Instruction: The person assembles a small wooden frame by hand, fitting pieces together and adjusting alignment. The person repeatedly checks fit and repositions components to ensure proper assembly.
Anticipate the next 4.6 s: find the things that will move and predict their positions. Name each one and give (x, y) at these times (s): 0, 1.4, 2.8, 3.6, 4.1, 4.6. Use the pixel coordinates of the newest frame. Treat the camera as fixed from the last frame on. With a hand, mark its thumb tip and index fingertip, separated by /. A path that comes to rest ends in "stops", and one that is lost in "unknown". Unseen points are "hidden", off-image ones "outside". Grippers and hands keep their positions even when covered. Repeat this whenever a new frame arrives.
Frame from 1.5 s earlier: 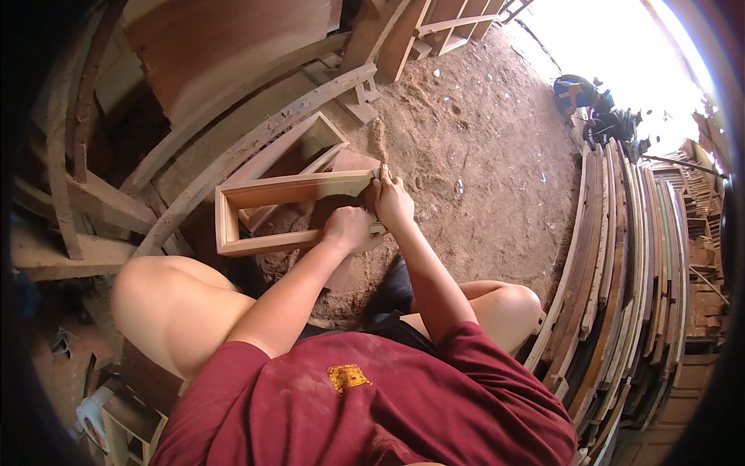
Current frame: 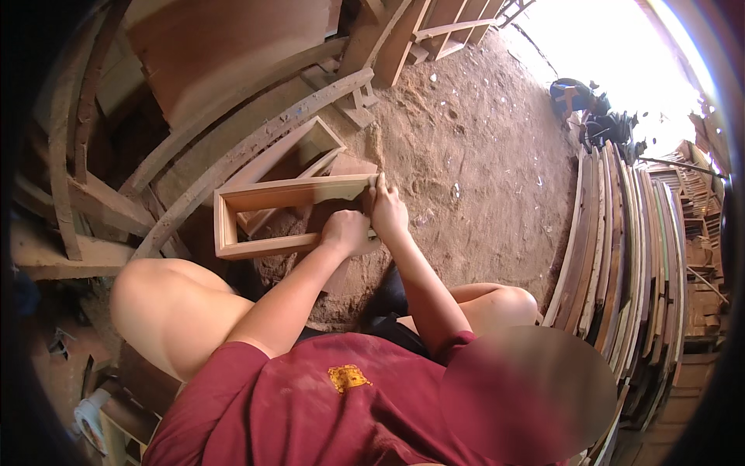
rectangular wooden box frame: (297, 214) (301, 215) (300, 212) (319, 199) (316, 200) (351, 187)
small piece of sandpaper: (374, 186) (387, 222) (405, 239) (424, 247) (403, 267) (354, 271)
left hand: (379, 241)/(360, 232) (376, 240)/(363, 226) (328, 245)/(315, 233) (328, 162)/(300, 170) (325, 224)/(322, 160) (372, 206)/(376, 151)
right hand: (373, 191)/(383, 175) (385, 218)/(393, 201) (414, 246)/(410, 234) (434, 262)/(429, 259) (410, 273)/(408, 273) (371, 272)/(352, 266)

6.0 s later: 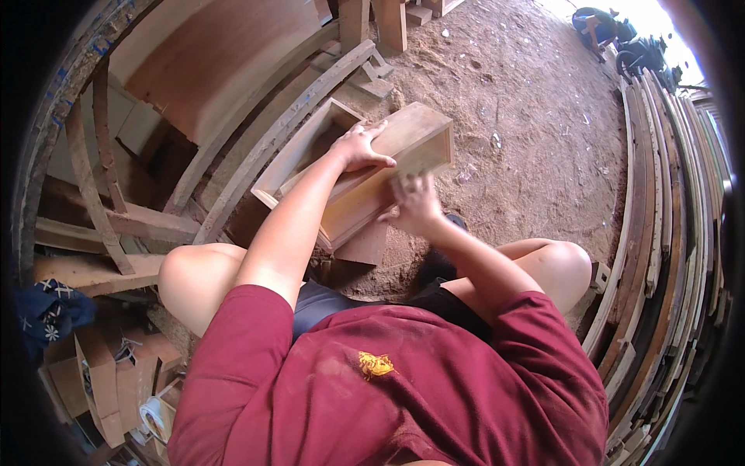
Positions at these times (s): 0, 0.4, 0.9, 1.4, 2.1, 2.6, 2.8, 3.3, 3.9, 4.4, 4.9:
small piece of sandpaper: (407, 181) (385, 189) (427, 158) (394, 177) (384, 193) (388, 189) (402, 179) (425, 162) (391, 180) (363, 186) (339, 212)
left hand: (391, 168)/(382, 120) (392, 168)/(382, 120) (396, 170)/(383, 122) (396, 168)/(386, 120) (391, 163)/(382, 119) (386, 159)/(376, 118) (387, 158)/(376, 118) (390, 158)/(380, 118) (385, 147)/(381, 117) (383, 145)/(378, 117) (379, 142)/(373, 117)
right hand: (381, 218)/(395, 175) (369, 226)/(376, 188) (397, 187)/(415, 169) (376, 187)/(386, 175) (379, 237)/(381, 189) (402, 216)/(388, 189) (414, 208)/(402, 181) (426, 198)/(420, 163) (393, 211)/(386, 182) (368, 225)/(357, 196) (345, 241)/(336, 211)

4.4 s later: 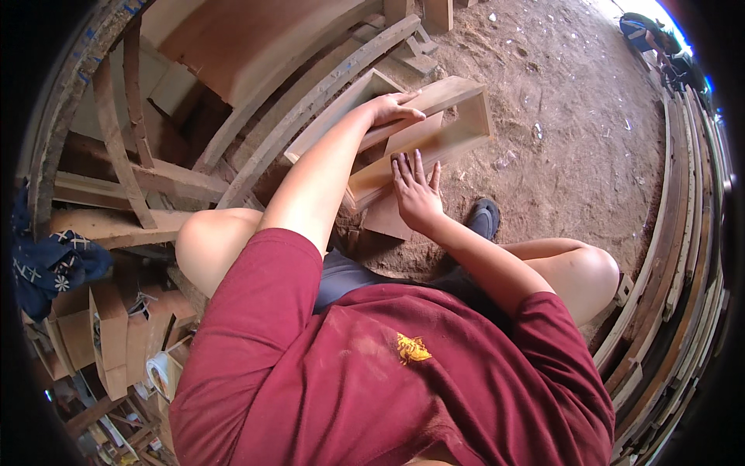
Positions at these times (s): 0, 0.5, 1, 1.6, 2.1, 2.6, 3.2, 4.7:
small piece of sandpaper: (399, 158) (372, 182) (415, 166) (415, 153) (428, 148) (450, 140) (433, 146) (379, 185)
left hand: (423, 119)/(419, 91) (419, 116)/(414, 91) (425, 119)/(422, 92) (418, 108)/(413, 92) (420, 112)/(415, 90) (413, 104)/(412, 90) (415, 107)/(412, 87) (424, 123)/(417, 91)
right hand: (401, 198)/(392, 168) (376, 213)/(369, 181) (409, 199)/(409, 167) (405, 187)/(409, 156) (436, 179)/(435, 146) (460, 174)/(453, 140) (450, 177)/(440, 144) (377, 216)/(371, 184)

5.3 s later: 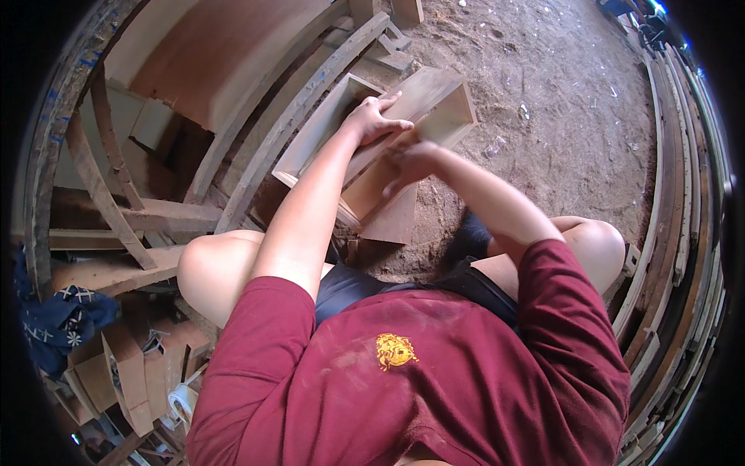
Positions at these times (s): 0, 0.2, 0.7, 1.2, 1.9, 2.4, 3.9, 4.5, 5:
rectangular wooden box frame: (392, 144) (390, 145) (394, 146) (382, 141) (377, 127) (376, 133) (368, 134) (391, 153) (385, 154)
small piece of sandpaper: (398, 149) (428, 121) (427, 131) (420, 143) (396, 138) (399, 134) (478, 82) (483, 108) (450, 147)
left hand: (410, 129)/(397, 93) (407, 128)/(398, 92) (408, 133)/(395, 94) (391, 115)/(379, 101) (368, 169)/(358, 158) (370, 163)/(363, 157) (320, 125)/(334, 116) (367, 163)/(402, 173) (394, 175)/(383, 123)
right hand: (387, 201)/(386, 156) (406, 167)/(416, 133) (411, 193)/(408, 146) (422, 165)/(411, 146) (398, 148)/(391, 134) (402, 140)/(395, 129) (478, 77)/(470, 81) (477, 112)/(479, 118) (453, 156)/(448, 151)

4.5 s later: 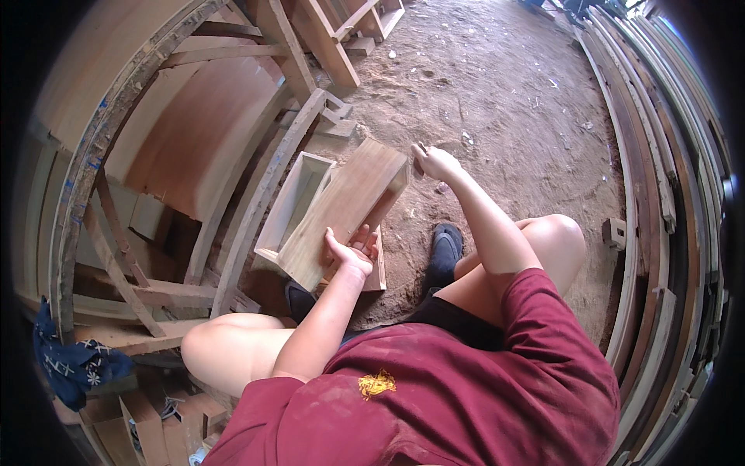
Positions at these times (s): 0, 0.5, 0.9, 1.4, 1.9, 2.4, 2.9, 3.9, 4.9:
rectangular wooden box frame: (343, 214) (337, 216) (332, 211) (332, 206) (328, 212) (332, 209) (328, 211) (338, 207) (335, 201)
small piece of sandpaper: (417, 150) (396, 194) (378, 185) (380, 188) (382, 191) hidden hidden (351, 252) (333, 263)
left hand: (324, 227)/(358, 229) (350, 232)/(330, 190) (331, 213)/(318, 176) (338, 218)/(325, 178) (331, 222)/(326, 181) (333, 222)/(330, 179) (334, 221)/(325, 178) (355, 217)/(334, 180) (357, 205)/(335, 171)
right hand: (411, 155)/(417, 160) (400, 202)/(396, 198) (389, 197)/(376, 189) (377, 192)/(378, 186) (380, 203)/(382, 196) (380, 200)/(381, 198) (352, 230)/(354, 222) (358, 269)/(345, 252) (349, 275)/(336, 260)

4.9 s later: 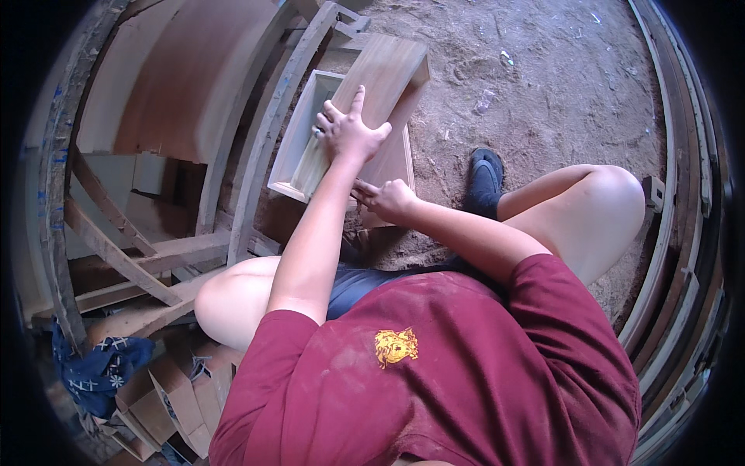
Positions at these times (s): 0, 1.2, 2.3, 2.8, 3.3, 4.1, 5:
small piece of sandpaper: (360, 190) hidden hidden hidden hidden (339, 177) (379, 125)
left hand: (389, 125)/(359, 85) (388, 127)/(361, 86) (386, 131)/(359, 87) (385, 133)/(361, 87) (380, 140)/(365, 94) (369, 132)/(359, 85) (359, 132)/(352, 85)
right hand: (378, 203)/(364, 186) (380, 208)/(370, 168) (380, 210)/(366, 153) (378, 228)/(346, 195) (387, 169)/(379, 121) (359, 225)/(332, 189) (378, 173)/(376, 131)

